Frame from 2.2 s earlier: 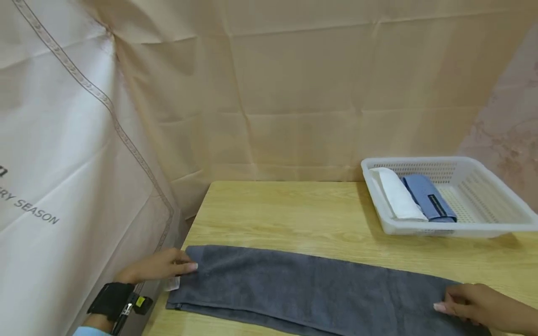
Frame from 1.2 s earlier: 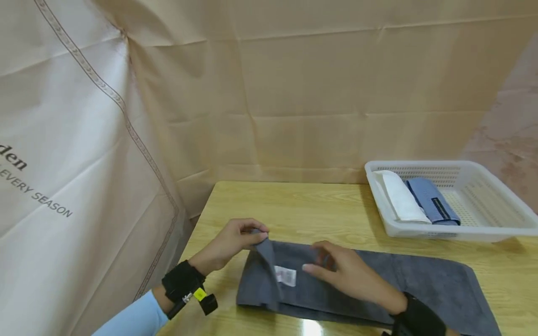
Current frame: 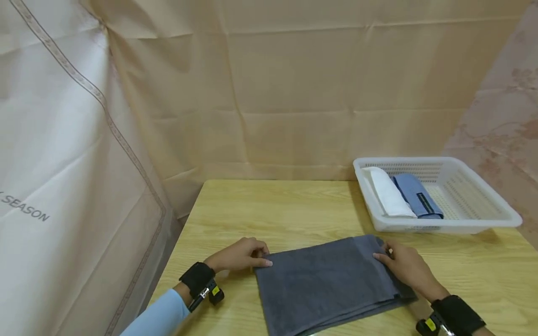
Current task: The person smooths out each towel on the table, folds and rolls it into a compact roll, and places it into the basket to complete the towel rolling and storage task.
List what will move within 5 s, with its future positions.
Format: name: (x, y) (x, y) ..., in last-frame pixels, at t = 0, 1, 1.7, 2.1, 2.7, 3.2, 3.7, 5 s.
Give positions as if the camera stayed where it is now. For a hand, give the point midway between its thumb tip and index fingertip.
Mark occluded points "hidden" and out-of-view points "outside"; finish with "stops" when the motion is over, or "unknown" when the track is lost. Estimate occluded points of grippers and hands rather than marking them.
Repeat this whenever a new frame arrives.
dark gray towel: (328, 285) (313, 278) (314, 249) (314, 247) (314, 239) (313, 239) stops
left hand: (271, 263) (267, 281) (292, 300) (288, 300) (292, 274) (293, 282) (294, 263) (294, 255)
right hand: (378, 253) (349, 261) (321, 251) (336, 300) (339, 277) (334, 286) (335, 265) (334, 254)

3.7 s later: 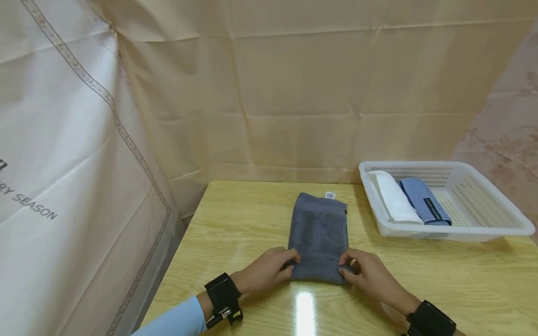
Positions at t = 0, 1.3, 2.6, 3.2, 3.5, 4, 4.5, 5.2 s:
dark gray towel: (319, 238) (315, 239) (314, 242) (313, 246) (314, 246) (313, 245) (313, 251) (306, 248)
left hand: (298, 266) (298, 258) (298, 255) (297, 247) (301, 248) (299, 249) (297, 242) (297, 253)
right hand: (340, 269) (338, 258) (333, 260) (334, 249) (333, 245) (333, 252) (328, 246) (317, 250)

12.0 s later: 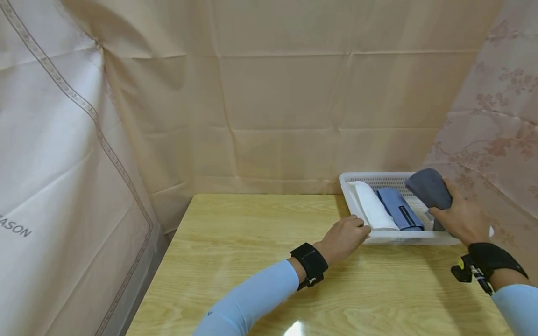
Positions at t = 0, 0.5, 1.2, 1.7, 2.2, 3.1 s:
dark gray towel: (430, 190) (436, 191) (437, 190) (433, 189) (431, 193) (423, 203)
right hand: (440, 192) (447, 193) (449, 192) (445, 192) (444, 198) (438, 211)

